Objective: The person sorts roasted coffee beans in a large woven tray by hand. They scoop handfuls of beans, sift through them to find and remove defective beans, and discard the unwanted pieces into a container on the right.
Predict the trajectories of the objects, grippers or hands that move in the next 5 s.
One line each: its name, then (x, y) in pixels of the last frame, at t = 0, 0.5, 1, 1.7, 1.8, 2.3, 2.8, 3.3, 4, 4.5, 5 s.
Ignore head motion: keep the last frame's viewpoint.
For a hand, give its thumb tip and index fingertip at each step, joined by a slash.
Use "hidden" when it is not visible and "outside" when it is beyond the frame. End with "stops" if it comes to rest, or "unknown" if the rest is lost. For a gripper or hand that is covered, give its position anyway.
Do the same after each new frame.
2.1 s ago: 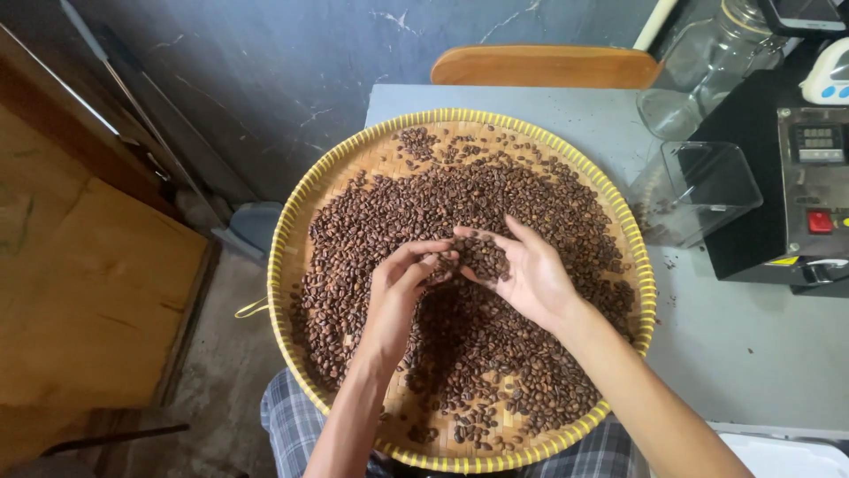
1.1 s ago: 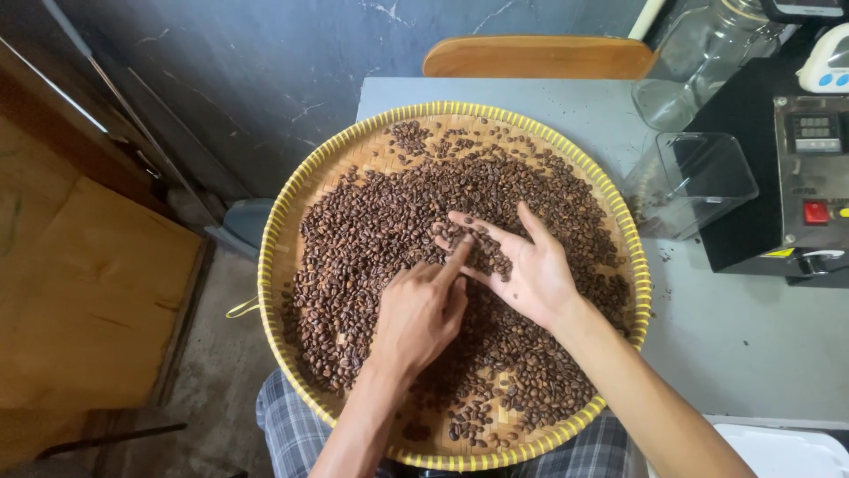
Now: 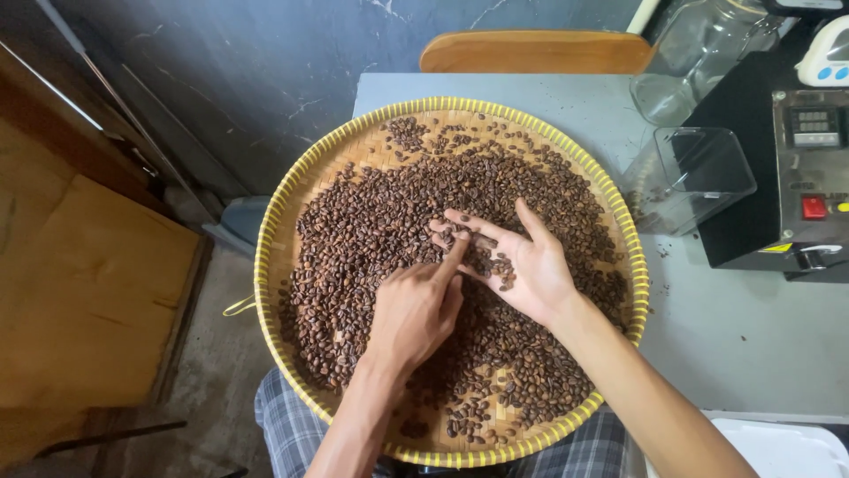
left hand: (452, 286)/(463, 240) (471, 312)/(494, 281) (438, 276)/(446, 241) (437, 280)/(448, 266) (437, 275)/(440, 263) (433, 284)/(432, 264) (485, 322)/(476, 268) (416, 270)/(412, 239) (437, 272)/(442, 252) (445, 272)/(421, 291) (459, 279)/(425, 299)
right hand: (522, 197)/(447, 215) (526, 195)/(449, 213) (526, 195)/(452, 211) (520, 198)/(454, 205) (459, 245)/(447, 230) (472, 276)/(458, 269) (492, 246)/(485, 233) (474, 264)/(459, 252) (488, 255)/(463, 239) (470, 263)/(493, 273) (465, 270)/(500, 286)

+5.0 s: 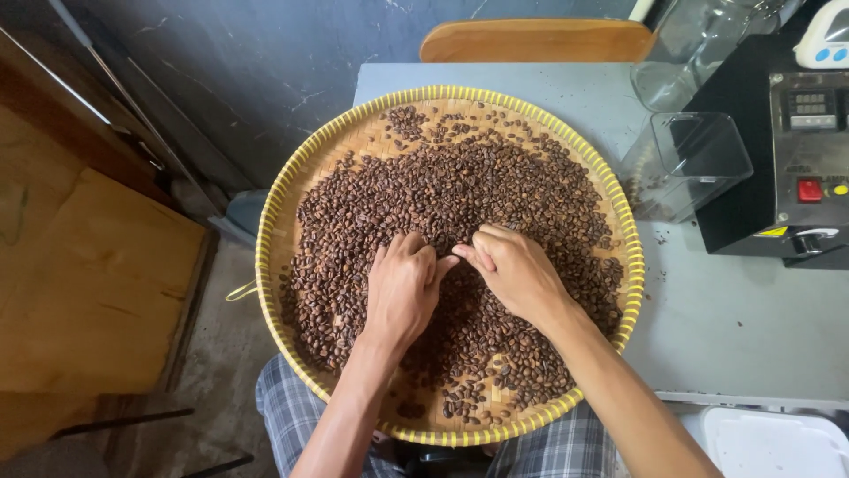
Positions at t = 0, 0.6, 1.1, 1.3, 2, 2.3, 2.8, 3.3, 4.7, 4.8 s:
left hand: (457, 266)/(423, 285) (414, 272)/(435, 267) (466, 299)/(453, 248) (447, 283)/(446, 252) (452, 284)/(448, 249) (440, 273)/(428, 276) (452, 269)/(421, 282) (449, 288)/(442, 260) (463, 277)/(468, 235) (470, 283)/(478, 238)
right hand: (462, 256)/(497, 272) (483, 255)/(472, 272) (474, 269)/(461, 240) (481, 261)/(474, 242) (459, 279)/(455, 250) (481, 281)/(466, 253) (479, 271)/(472, 266) (464, 266)/(470, 232) (518, 193)/(452, 209) (520, 191)/(450, 206)

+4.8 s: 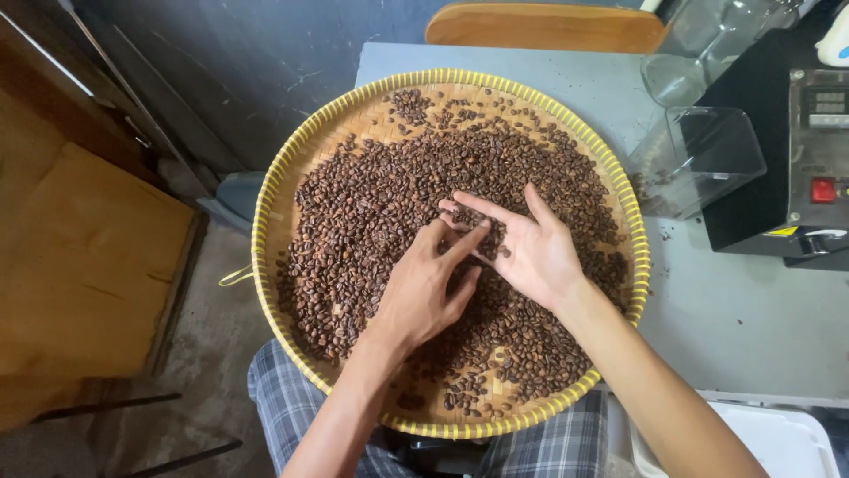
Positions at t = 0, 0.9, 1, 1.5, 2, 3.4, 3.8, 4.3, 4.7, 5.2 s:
single defective coffee bean: hidden hidden hidden (458, 229) (441, 225) (443, 229) (446, 229) (451, 230) (485, 240) (545, 186)
left hand: (477, 275)/(487, 230) (470, 259)/(474, 242) (471, 255)/(472, 242) (457, 236)/(462, 228) (434, 231)/(441, 220) (439, 234)/(438, 233) (435, 236)/(434, 240) (449, 231)/(448, 233) (468, 260)/(468, 246) (524, 319)/(516, 260)
right hand: (533, 182)/(458, 196) (523, 185)/(442, 207) (523, 185)/(441, 207) (537, 180)/(451, 203) (540, 179)/(451, 199) (533, 181)/(445, 209) (536, 182)/(444, 210) (454, 240)/(449, 227) (480, 231)/(482, 232) (542, 200)/(539, 188)

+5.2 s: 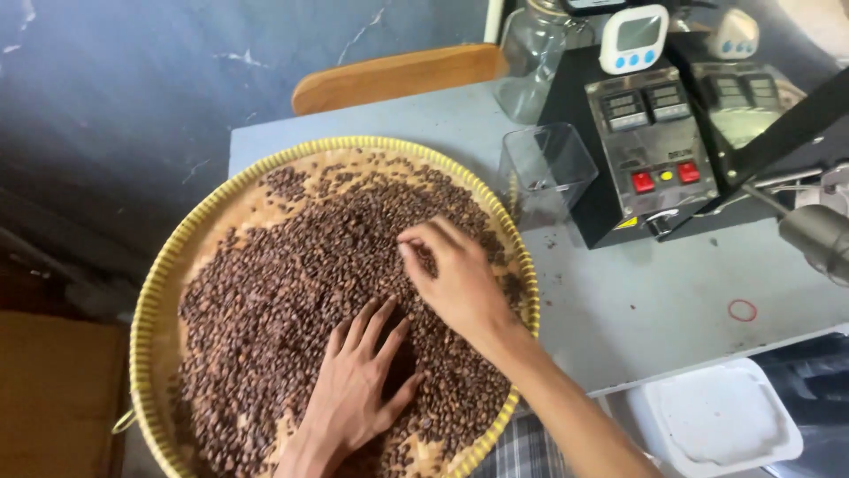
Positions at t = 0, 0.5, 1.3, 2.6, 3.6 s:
left hand: (425, 373)/(407, 313) (426, 371)/(413, 315) (347, 326)/(350, 308) (382, 356)/(377, 333) (374, 343)/(361, 306)
right hand: (402, 256)/(399, 245) (552, 156)/(542, 139) (391, 357)/(379, 318) (354, 305)/(338, 281) (361, 275)/(373, 237)

